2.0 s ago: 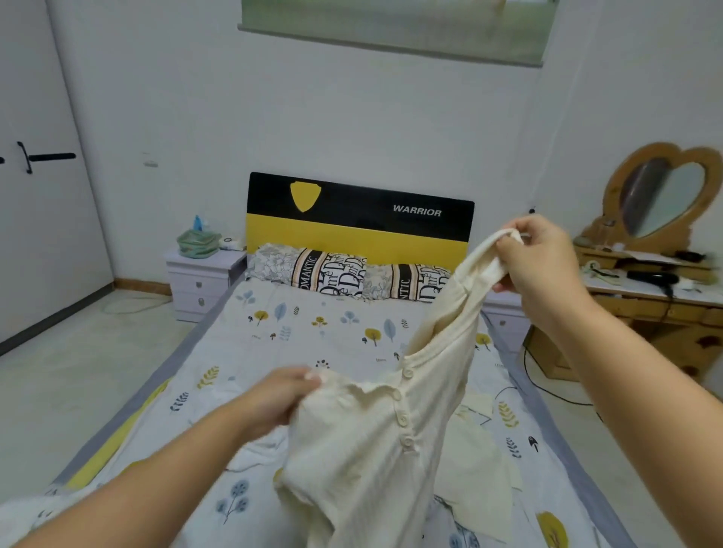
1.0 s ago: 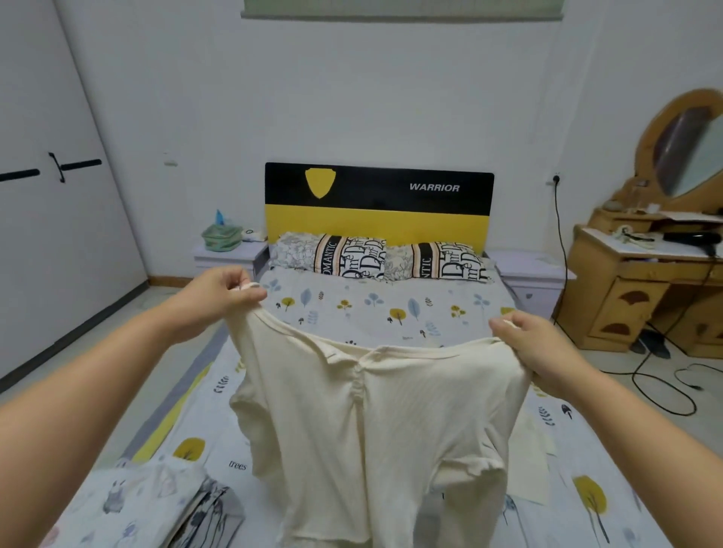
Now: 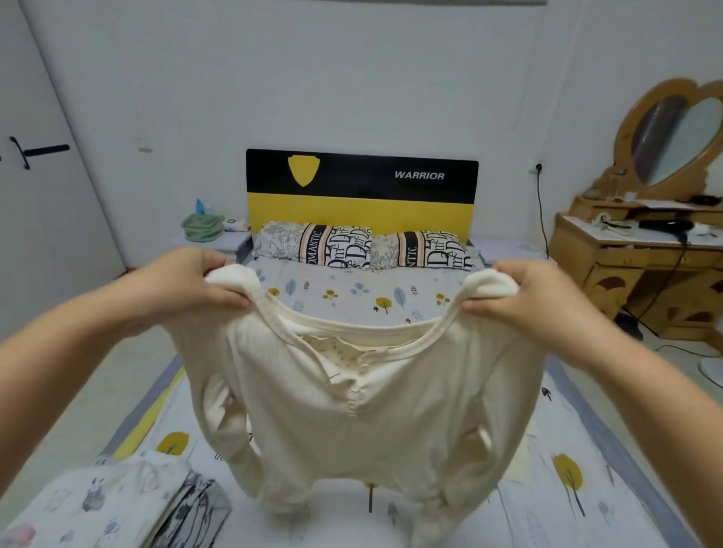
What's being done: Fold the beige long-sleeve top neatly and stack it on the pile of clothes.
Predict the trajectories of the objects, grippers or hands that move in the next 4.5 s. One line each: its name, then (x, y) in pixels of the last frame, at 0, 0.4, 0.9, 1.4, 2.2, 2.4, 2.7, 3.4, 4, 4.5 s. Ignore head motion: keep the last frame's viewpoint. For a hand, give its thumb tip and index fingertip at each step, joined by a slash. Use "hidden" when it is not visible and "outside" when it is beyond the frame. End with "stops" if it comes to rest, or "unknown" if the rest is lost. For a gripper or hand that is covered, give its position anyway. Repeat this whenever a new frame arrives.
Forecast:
beige long-sleeve top: (356, 416) (382, 438) (369, 521) (365, 506) (369, 517) (370, 531) (372, 535) outside (367, 531) (371, 535)
left hand: (252, 304)/(244, 295) (283, 280)/(261, 265) (310, 439)/(309, 432) (305, 417)/(301, 407) (335, 475)/(328, 457) (343, 526)/(336, 508) outside/(313, 544) outside (296, 526)/(289, 523) (322, 490)/(329, 488)
right hand: (455, 304)/(471, 301) (476, 260)/(492, 252) (438, 442)/(433, 432) (412, 414)/(419, 407) (401, 469)/(409, 440) (401, 526)/(404, 512) outside/(427, 526) outside outside/(352, 538) outside/(407, 546)

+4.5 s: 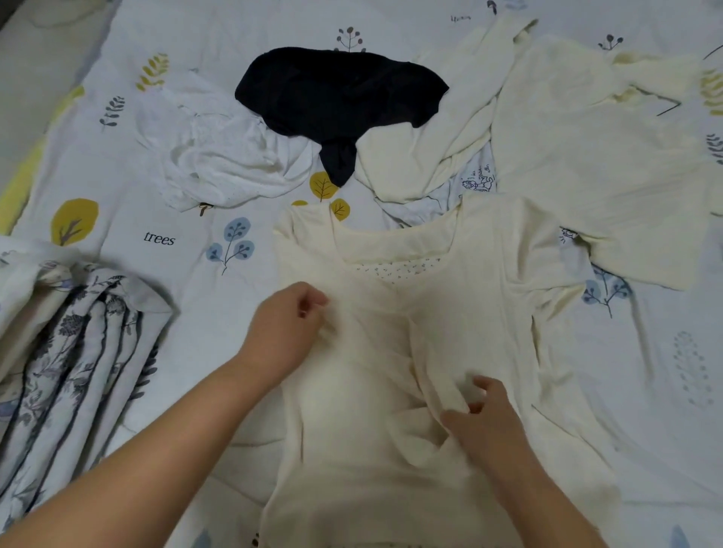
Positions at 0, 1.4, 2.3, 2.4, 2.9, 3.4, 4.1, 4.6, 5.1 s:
beige long-sleeve top: (404, 373) (402, 369) (413, 368) (415, 369) (474, 388) (410, 372) stops
left hand: (314, 304)/(327, 301) (326, 257)/(325, 242) (464, 412)/(462, 364) (468, 409)/(463, 365) (555, 319)/(583, 359) (382, 346)/(359, 366) (336, 393)/(347, 401) (349, 395)/(333, 414) (333, 403)/(324, 407)
right hand: (444, 413)/(464, 380) (488, 419)/(478, 397) (585, 425)/(597, 418) (582, 420)/(585, 414) (579, 338)/(583, 341) (484, 383)/(474, 358) (545, 251)/(552, 247) (464, 313)/(490, 292) (503, 320)/(504, 300)

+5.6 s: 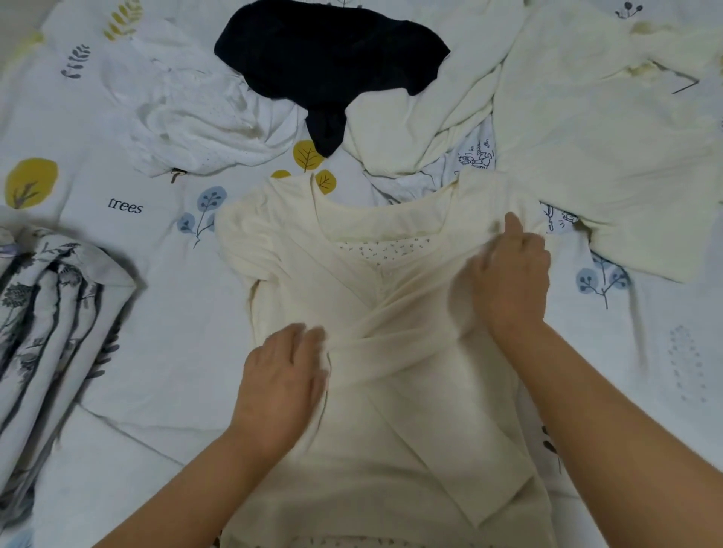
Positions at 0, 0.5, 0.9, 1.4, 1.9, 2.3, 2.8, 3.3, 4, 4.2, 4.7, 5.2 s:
beige long-sleeve top: (386, 356) (384, 362) (388, 370) (389, 386) (378, 395) (378, 387) (381, 320) (389, 266) (388, 278) (389, 356) (388, 383) (392, 372)
left hand: (318, 366)/(312, 337) (310, 419)/(307, 401) (310, 450)/(315, 447) (320, 428)/(331, 385) (223, 510)/(269, 446) (274, 488)/(302, 466) (300, 351)/(301, 352) (273, 250)/(271, 244) (279, 282)/(265, 277) (270, 360)/(266, 351) (278, 304)/(270, 328) (294, 299)/(266, 259)
right hand: (486, 251)/(511, 215) (416, 376)/(415, 347) (437, 395)/(431, 371) (452, 392)/(431, 355) (560, 532)/(509, 463) (480, 497)/(464, 452) (454, 362)/(465, 345) (517, 235)/(515, 235) (488, 286)/(513, 268) (503, 353)/(519, 332) (481, 308)/(485, 319) (487, 297)/(508, 267)

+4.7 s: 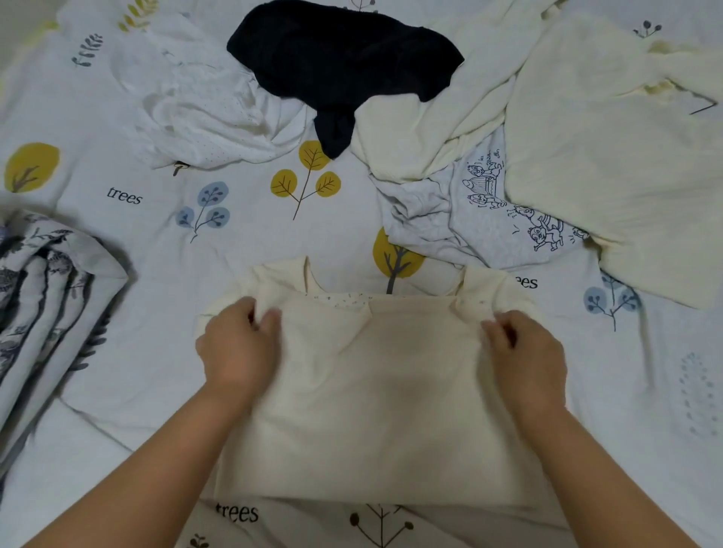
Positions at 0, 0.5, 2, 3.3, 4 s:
beige long-sleeve top: (382, 395) (387, 384) (379, 380) (283, 367) (286, 376)
left hand: (273, 305)/(262, 329) (289, 301)/(262, 257) (413, 412)/(418, 362) (231, 328)/(209, 287) (272, 398)/(273, 348)
right hand: (484, 322)/(488, 333) (491, 311)/(515, 280) (490, 402)/(521, 392) (195, 426)/(198, 388) (302, 433)/(331, 397)

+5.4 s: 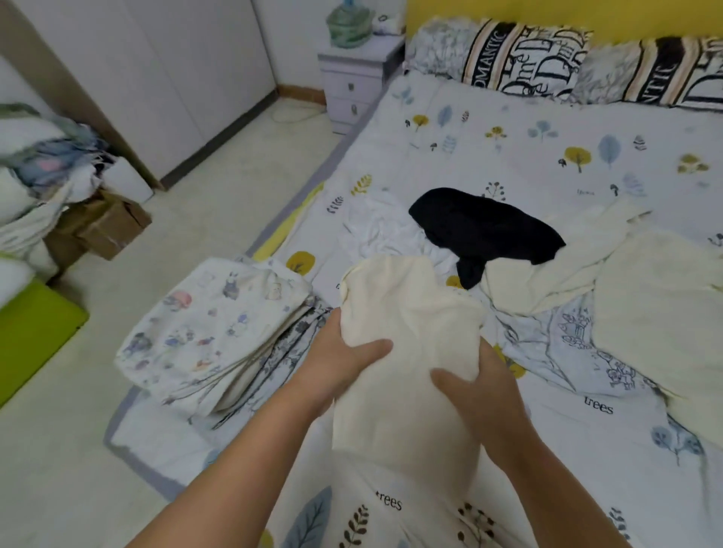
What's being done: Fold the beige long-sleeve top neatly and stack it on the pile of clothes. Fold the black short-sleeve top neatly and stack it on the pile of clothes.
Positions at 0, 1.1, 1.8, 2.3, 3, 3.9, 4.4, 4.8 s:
beige long-sleeve top: (407, 367) (212, 311) (206, 314) (208, 307) (208, 307) hidden hidden hidden
left hand: (389, 343)/(366, 310) (189, 308)/(173, 298) (179, 315)/(203, 296) (200, 300)/(214, 288) (405, 312)/(408, 301) (452, 260)/(462, 240) (457, 249)/(457, 249) (455, 246)/(442, 247)
right hand: (431, 370)/(440, 338) (198, 333)/(245, 318) (188, 369)/(226, 339) (219, 320)/(226, 315) (489, 357)/(484, 345) (508, 266)/(520, 243) (491, 260)/(489, 256) (514, 244)/(517, 251)

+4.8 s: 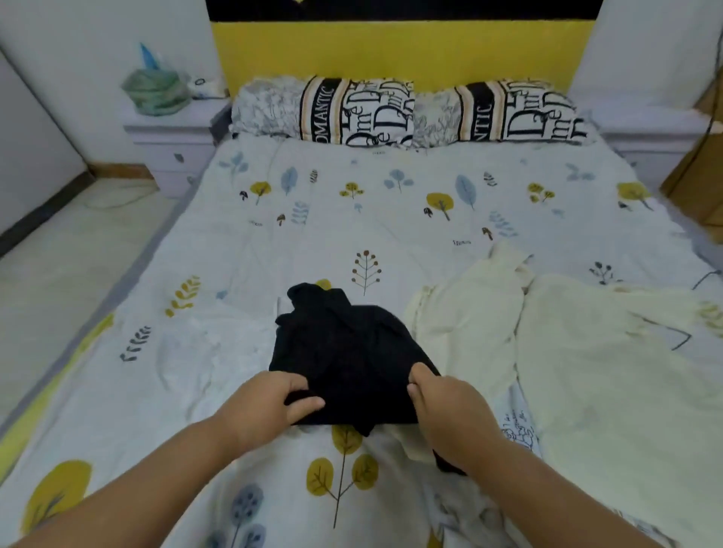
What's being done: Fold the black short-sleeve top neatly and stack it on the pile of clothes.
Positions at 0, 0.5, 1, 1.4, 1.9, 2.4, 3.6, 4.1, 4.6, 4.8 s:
black short-sleeve top: (352, 364) (280, 354) hidden hidden hidden hidden hidden hidden hidden hidden
left hand: (321, 402)/(299, 416) outside unknown

